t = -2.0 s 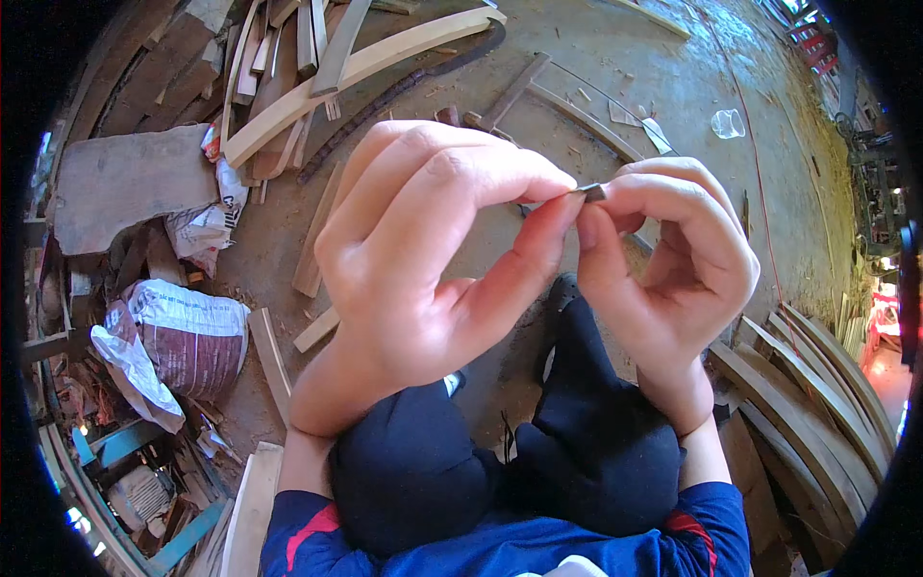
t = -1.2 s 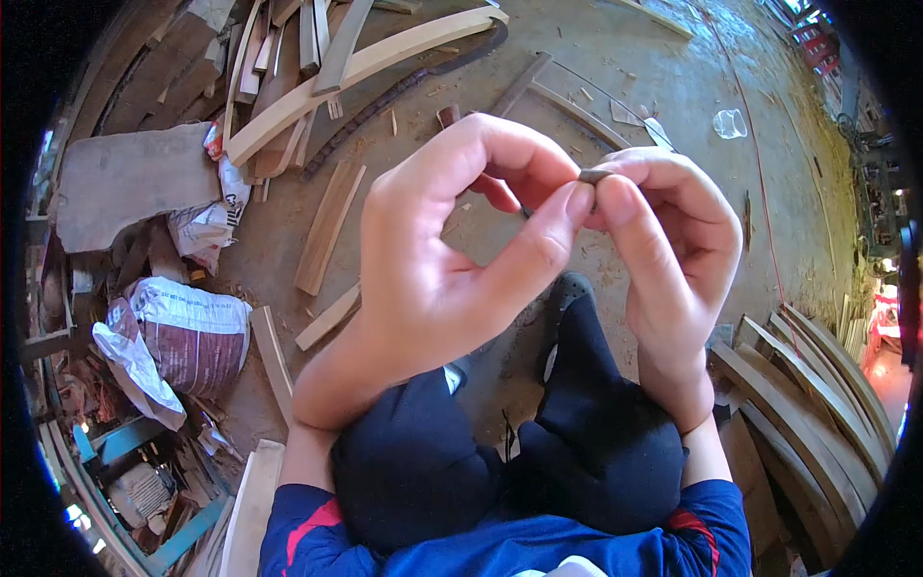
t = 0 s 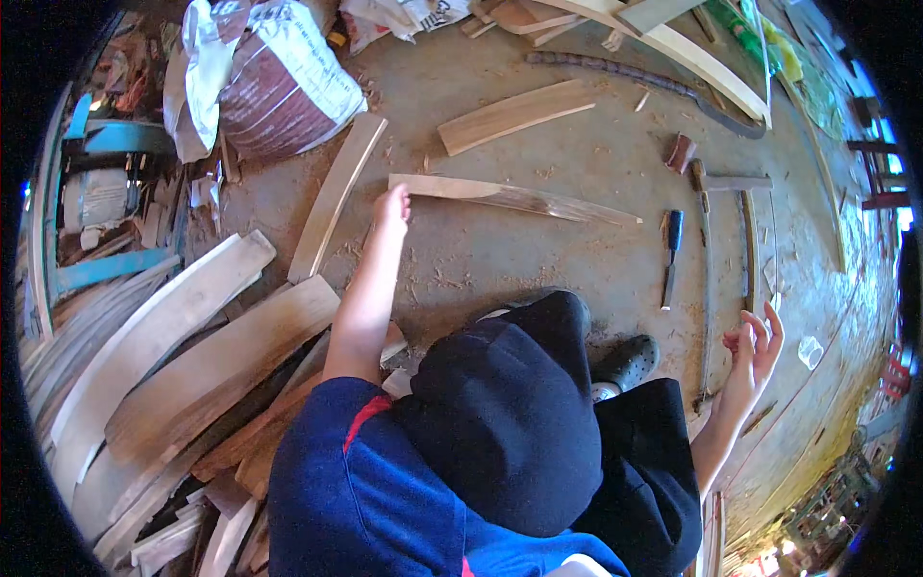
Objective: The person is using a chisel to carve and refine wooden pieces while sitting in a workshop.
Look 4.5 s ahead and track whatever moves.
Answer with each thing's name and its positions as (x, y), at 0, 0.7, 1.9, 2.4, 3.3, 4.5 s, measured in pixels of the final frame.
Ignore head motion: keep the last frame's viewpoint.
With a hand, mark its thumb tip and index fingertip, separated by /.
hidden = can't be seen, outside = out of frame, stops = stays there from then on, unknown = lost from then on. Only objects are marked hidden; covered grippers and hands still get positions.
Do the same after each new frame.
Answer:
wooden frame bow saw: (747, 267) (747, 267) (747, 267) (747, 267) (744, 284) (764, 380)
long tapered wooden strip: (512, 198) (512, 195) (536, 176) (536, 176) (536, 176) (517, 174)
left hand: (405, 181)/(405, 190) (439, 157)/(430, 161) (497, 194)/(487, 159) (530, 210)/(533, 182) (533, 236)/(540, 214) (478, 196)/(465, 180)
right hand: (749, 327)/(763, 309) (695, 318)/(696, 307) (699, 326)/(708, 324) (700, 318)/(712, 311) (720, 349)/(729, 360) (724, 375)/(729, 373)

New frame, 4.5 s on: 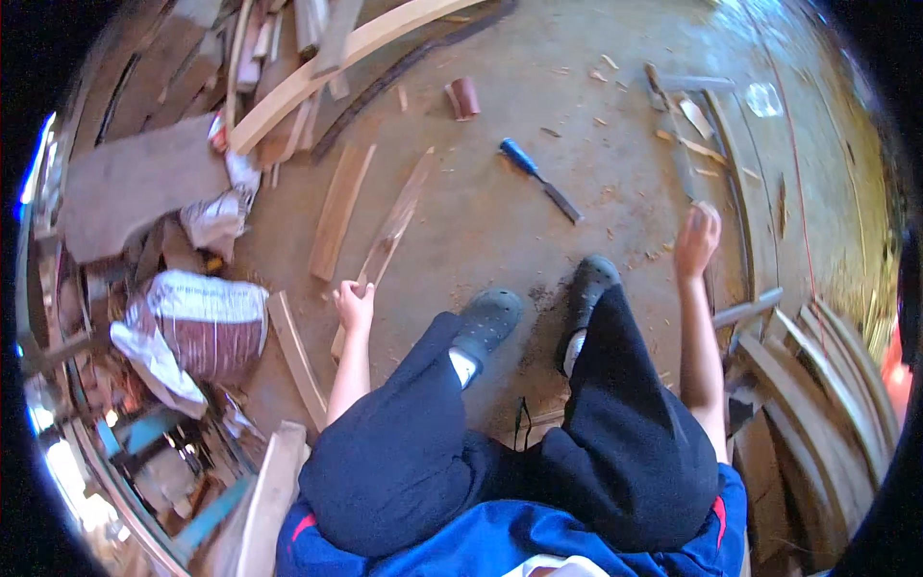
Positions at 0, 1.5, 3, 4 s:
blue-handled chisel: (539, 179) (552, 184) (610, 228) (577, 180)
long tapered wooden strip: (385, 242) (420, 249) (469, 198) (466, 223)
left hand: (373, 286)/(356, 284) (389, 288)/(375, 267) (434, 230)/(426, 205) (434, 247)/(441, 220)
right hand: (691, 216)/(695, 209) (557, 194)/(559, 176) (613, 231)/(613, 221) (564, 184)/(568, 179)

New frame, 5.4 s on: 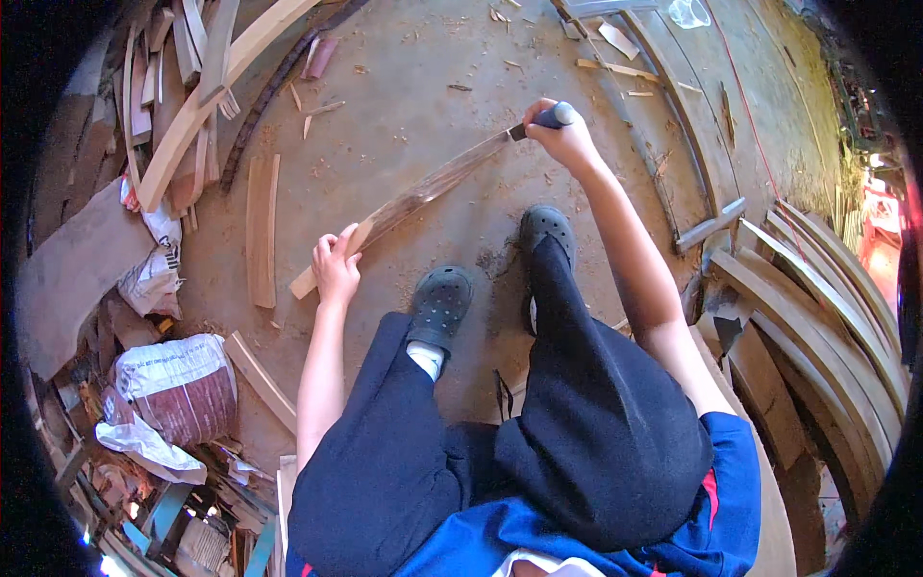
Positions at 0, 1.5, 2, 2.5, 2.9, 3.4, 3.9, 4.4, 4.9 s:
blue-handled chisel: (539, 123) (555, 116) (528, 121) (536, 116) (539, 119) (534, 140) (552, 168) (544, 161) (532, 162)
long tapered wooden strip: (402, 206) (397, 211) (396, 211) (394, 212) (393, 216) (399, 225) (398, 244) (362, 272) (370, 277)
left hand: (355, 256)/(353, 225) (356, 257)/(352, 226) (356, 257)/(352, 226) (355, 257)/(352, 226) (356, 261)/(353, 231) (361, 271)/(358, 240) (353, 283)/(355, 252) (339, 290)/(334, 272) (346, 297)/(342, 282)
right hand: (528, 129)/(530, 122) (536, 84)/(544, 104) (504, 112)/(519, 122) (514, 109)/(522, 117) (517, 110)/(527, 120) (515, 143)/(525, 147) (537, 168)/(550, 175) (537, 157)/(541, 163) (525, 158)/(537, 164)

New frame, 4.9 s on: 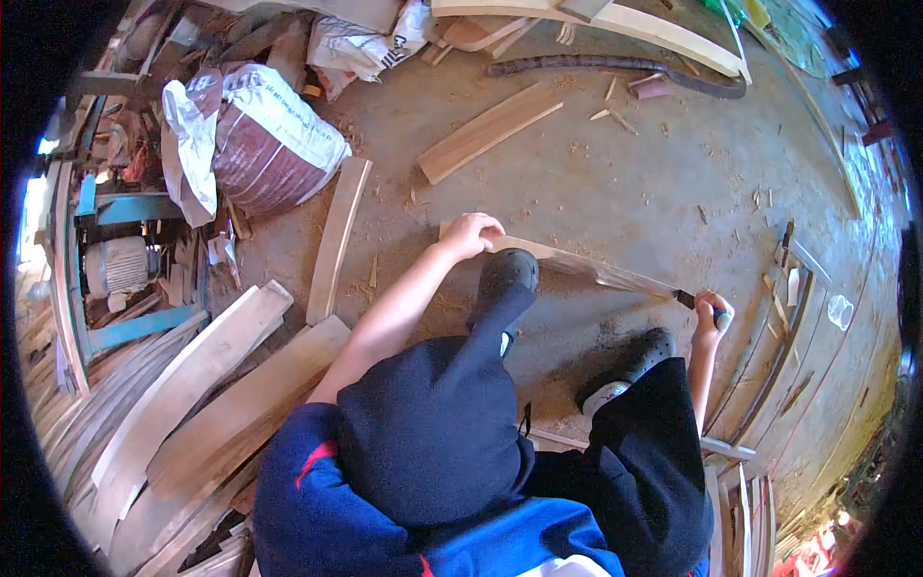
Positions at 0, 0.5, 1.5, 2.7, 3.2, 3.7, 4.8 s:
blue-handled chisel: (701, 307) (704, 310) (709, 290) (728, 259) (725, 255) (719, 255) (726, 266)
long tapered wooden strip: (565, 261) (618, 207) stops
short wide wooden plank: (489, 131) (491, 125) (673, 194) (657, 198) (671, 217) (755, 241) (696, 229)
left hand: (489, 242)/(500, 230) (462, 171)/(441, 140) (599, 260)/(592, 209) (597, 261)/(596, 230) (608, 273)/(606, 235) (658, 300)/(666, 238) (622, 289)/(618, 267)
right hand: (701, 301)/(701, 311) (703, 287)/(697, 308) (706, 269)/(699, 290) (728, 235)/(720, 245) (717, 229)/(713, 247) (712, 225)/(705, 245) (728, 240)/(714, 247)

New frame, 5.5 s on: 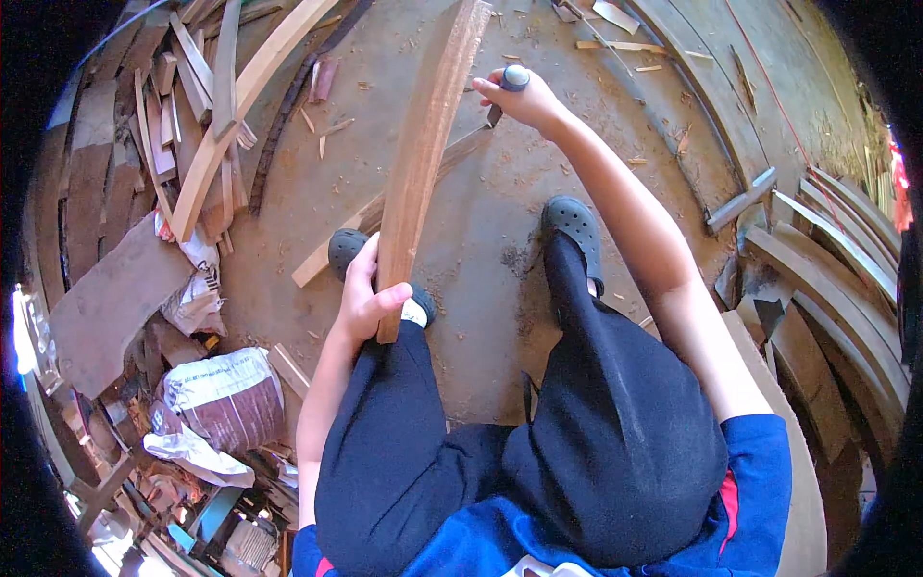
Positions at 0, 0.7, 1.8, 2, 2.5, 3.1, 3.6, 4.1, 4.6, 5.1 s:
blue-handled chisel: (506, 92) (502, 96) hidden hidden hidden hidden (485, 99) (556, 91) (499, 104) (487, 104)
short wide wooden plank: (423, 151) (424, 90) (467, 111) (460, 81) (459, 126) (443, 83) (412, 92) (364, 174) (412, 170) (393, 171)
left hand: (408, 284)/(401, 250) (422, 265)/(363, 207) (439, 239)/(385, 203) (445, 233)/(385, 200) (442, 228)/(384, 198) (442, 233)/(383, 193) (431, 233)/(371, 200) (385, 253)/(376, 238) (414, 266)/(393, 237) (399, 261)/(387, 236)
right hand: (470, 85)/(482, 96) (462, 100)/(477, 102) (462, 101)/(465, 91) (462, 108)/(459, 93) (456, 96)/(467, 101) (452, 108)/(455, 98) (449, 99)/(472, 112) (537, 63)/(547, 83) (464, 94)/(480, 109) (452, 104)/(470, 113)

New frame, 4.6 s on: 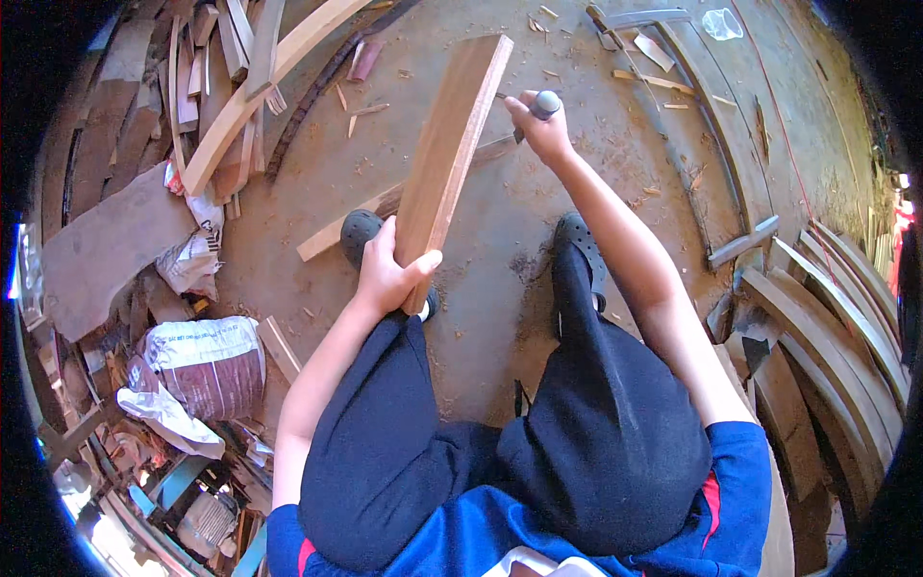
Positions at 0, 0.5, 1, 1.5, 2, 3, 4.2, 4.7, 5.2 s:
blue-handled chisel: (537, 115) (526, 113) (514, 111) (514, 111) (514, 112) (517, 104) (518, 100) (517, 98) (506, 90)
short wide wooden plank: (448, 162) (430, 159) (413, 99) (503, 91) (449, 86) (428, 82) (406, 99) (456, 91) (490, 143)
left hand: (436, 254)/(417, 223) (422, 247)/(410, 222) (425, 235)/(372, 199) (457, 245)/(405, 198) (448, 220)/(391, 189) (425, 197)/(359, 164) (441, 190)/(366, 160) (447, 208)/(388, 172) (451, 234)/(405, 192)
right hand: (505, 100)/(517, 117) (493, 107)/(508, 119) (483, 108)/(500, 121) (490, 111)/(489, 105) (487, 118)/(489, 119) (486, 102)/(502, 114) (487, 100)/(498, 110) (484, 102)/(499, 113) (477, 119)/(481, 105)

